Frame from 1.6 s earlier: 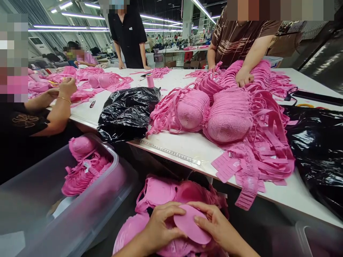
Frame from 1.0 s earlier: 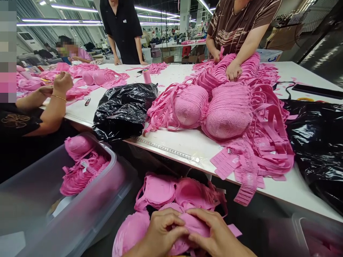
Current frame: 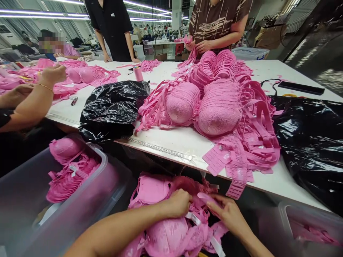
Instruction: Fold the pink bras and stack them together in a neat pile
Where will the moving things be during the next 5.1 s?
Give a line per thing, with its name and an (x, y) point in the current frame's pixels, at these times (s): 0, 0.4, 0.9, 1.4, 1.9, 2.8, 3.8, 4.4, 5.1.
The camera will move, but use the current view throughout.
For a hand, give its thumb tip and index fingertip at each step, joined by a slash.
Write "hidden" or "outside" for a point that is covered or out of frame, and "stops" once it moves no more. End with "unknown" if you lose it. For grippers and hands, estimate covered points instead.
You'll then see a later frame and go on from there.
pink oval foam pad: (207, 198) (215, 214) (209, 196) (217, 204) (208, 200) (209, 207) (206, 208) hidden hidden
pink lace bra: (174, 188) (178, 189) (178, 191) (183, 189) (180, 191) (181, 184) stops
left hand: (189, 203)/(192, 207) (193, 210)/(190, 204) (198, 209)/(196, 207) (195, 213)/(201, 220) (195, 219)/(195, 220) (206, 206)/(205, 203) (209, 205)/(206, 210) (200, 206)/(200, 210) (196, 206)/(197, 209)
right hand: (206, 200)/(203, 197) (213, 220)/(209, 216) (208, 198)/(202, 190) (216, 207)/(210, 197) (205, 198)/(201, 193) (206, 206)/(201, 203) (211, 213)/(201, 208) (208, 216)/(200, 206) (204, 215)/(197, 208)

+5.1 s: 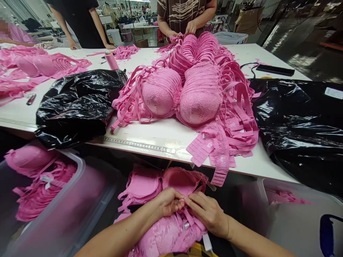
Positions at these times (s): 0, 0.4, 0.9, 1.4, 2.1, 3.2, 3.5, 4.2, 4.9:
pink oval foam pad: hidden (191, 198) (192, 195) hidden hidden (194, 197) (191, 196) (190, 193) (194, 190)
left hand: (185, 198)/(185, 201) (185, 193)/(188, 198) (184, 194)/(188, 197) (185, 195)/(187, 197) (183, 193)/(186, 195) (183, 191)/(185, 195) (181, 189)/(184, 192) (182, 189)/(185, 193) (178, 192)/(178, 200)
right hand: (191, 206)/(185, 201) (199, 203)/(190, 199) (200, 200)/(192, 196) (196, 199)/(188, 196) (193, 198)/(186, 195) (191, 192)/(192, 193) (188, 191)/(188, 191) (187, 189)/(186, 188) (190, 186)/(191, 182)

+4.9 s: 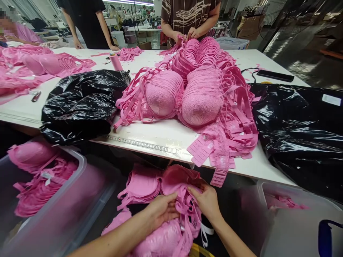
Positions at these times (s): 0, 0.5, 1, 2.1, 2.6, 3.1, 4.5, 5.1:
pink oval foam pad: (193, 190) (192, 189) (192, 195) (188, 192) (192, 199) (193, 197) (192, 199) hidden
left hand: (177, 192)/(177, 199) (178, 188)/(178, 193) (188, 196)/(183, 197) (190, 199)/(185, 199) (191, 198)/(186, 200) (186, 193)/(184, 205) (181, 192)/(184, 194) (181, 190)/(183, 193)
right hand: (189, 186)/(190, 182) (188, 187)/(188, 185) (187, 191)/(187, 191) (186, 190)/(182, 184) (188, 194)/(185, 193) (191, 193)/(187, 192) (189, 200)/(187, 190) (189, 193)/(183, 193)

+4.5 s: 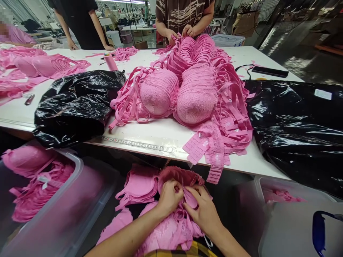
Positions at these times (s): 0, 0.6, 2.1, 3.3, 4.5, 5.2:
left hand: (179, 191)/(182, 193) (179, 189)/(181, 192) (177, 187)/(180, 189) (185, 196)/(182, 197) (179, 189)/(181, 189) (180, 188)/(183, 191)
right hand: (187, 199)/(184, 189) (186, 192)/(181, 192) (184, 187)/(179, 186) stops

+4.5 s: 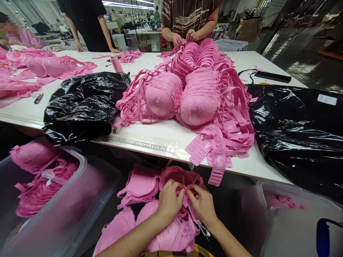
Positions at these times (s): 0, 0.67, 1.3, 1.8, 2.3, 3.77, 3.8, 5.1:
left hand: (180, 189)/(182, 189) (181, 188)/(184, 192) (182, 190)/(185, 193) (182, 190)/(186, 194) (182, 188)/(184, 192) (181, 193)/(182, 198) (181, 193)/(182, 198) (172, 195)/(173, 199)
right hand: (187, 189)/(185, 189) (187, 189)/(185, 187) (185, 187)/(187, 187) (183, 187)/(185, 192) (186, 189)/(185, 189) (185, 195)/(186, 197) (185, 195)/(186, 196) (185, 196)/(183, 198)

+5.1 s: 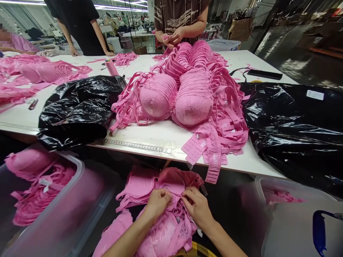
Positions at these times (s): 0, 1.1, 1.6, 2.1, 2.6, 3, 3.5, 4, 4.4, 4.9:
left hand: (171, 196)/(172, 199) (169, 186)/(165, 190) (168, 179)/(170, 179) (166, 177)/(172, 177) (180, 192)/(177, 187) (180, 191)/(177, 187) (177, 186)/(173, 183) (175, 186)/(172, 182) (173, 183)/(171, 181) (178, 191)/(175, 186)
right hand: (184, 196)/(181, 198) (188, 193)/(186, 196) (189, 198)/(188, 200) (188, 198)/(184, 198) (183, 190)/(186, 191) (179, 189)/(183, 187) (181, 183)/(182, 182) (181, 183)/(183, 182) (180, 183)/(182, 182) (181, 184)/(180, 183)

